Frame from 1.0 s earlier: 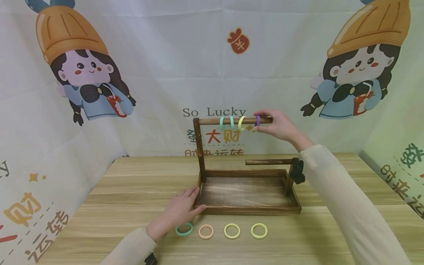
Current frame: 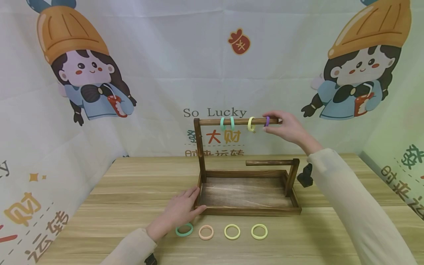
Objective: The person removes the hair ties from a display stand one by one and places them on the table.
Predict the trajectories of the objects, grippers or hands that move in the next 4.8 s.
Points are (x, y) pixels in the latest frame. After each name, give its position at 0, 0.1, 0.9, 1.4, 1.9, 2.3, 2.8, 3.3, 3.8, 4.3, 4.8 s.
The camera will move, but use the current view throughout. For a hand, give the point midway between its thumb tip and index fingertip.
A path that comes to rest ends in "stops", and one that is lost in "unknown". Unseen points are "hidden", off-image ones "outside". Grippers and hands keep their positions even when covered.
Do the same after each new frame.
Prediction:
purple hair tie: (267, 121) (268, 121) (266, 121) (269, 121) (277, 118) (278, 118) (278, 119) (278, 118) (279, 119) (282, 117) (286, 121)
yellow hair tie: (250, 124) (252, 124) (254, 124) (257, 124) (265, 124) stops
right hand: (255, 123) (255, 123) (254, 122) (257, 122) (264, 120) (264, 120) (264, 120) (264, 119) (264, 119) (268, 118) (271, 122)

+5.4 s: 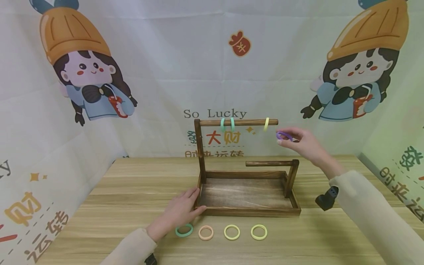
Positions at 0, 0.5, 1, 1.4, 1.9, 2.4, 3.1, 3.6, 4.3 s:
purple hair tie: (284, 135) (283, 146) (281, 160) (280, 174) (281, 189) (282, 202) (285, 219) (285, 227) (285, 229)
right hand: (268, 135) (266, 146) (264, 160) (264, 172) (265, 187) (265, 199) (267, 215) (267, 223) (268, 224)

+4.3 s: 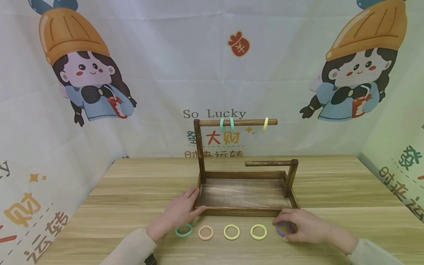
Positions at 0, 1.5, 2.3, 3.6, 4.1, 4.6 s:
right hand: (267, 224) (278, 150) (269, 127) (255, 122) stops

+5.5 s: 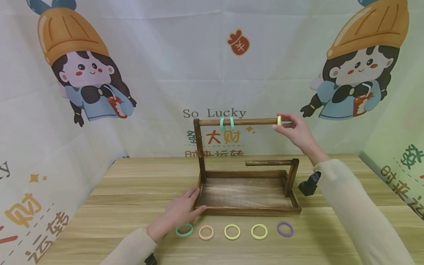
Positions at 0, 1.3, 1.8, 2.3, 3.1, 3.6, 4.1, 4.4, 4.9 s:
yellow hair tie: (279, 121) (290, 132) (290, 139) (293, 147) (300, 160) (303, 171) (305, 185) (304, 194) (305, 210)
right hand: (265, 121) (274, 130) (274, 138) (276, 145) (282, 157) (285, 167) (286, 181) (285, 190) (288, 206)

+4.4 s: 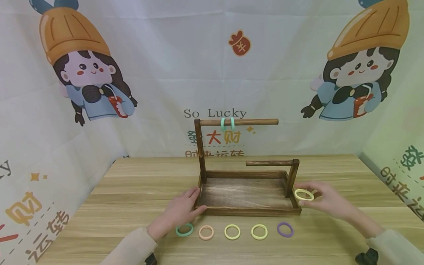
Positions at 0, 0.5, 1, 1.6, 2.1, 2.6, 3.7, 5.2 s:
yellow hair tie: (304, 194) (305, 210) (310, 217) (309, 223) (308, 227) stops
right hand: (286, 190) (288, 206) (293, 213) (292, 219) (293, 216) (294, 187) (283, 149) (253, 117)

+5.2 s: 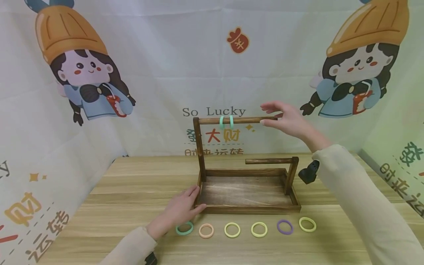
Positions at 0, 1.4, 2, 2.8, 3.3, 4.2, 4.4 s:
mint green hair tie: (231, 122) (231, 122) (231, 122) (232, 122) (246, 121) (267, 120) (272, 119)
right hand: (252, 115) (225, 121) (222, 124) (224, 123) (237, 123) (256, 121) (260, 122)

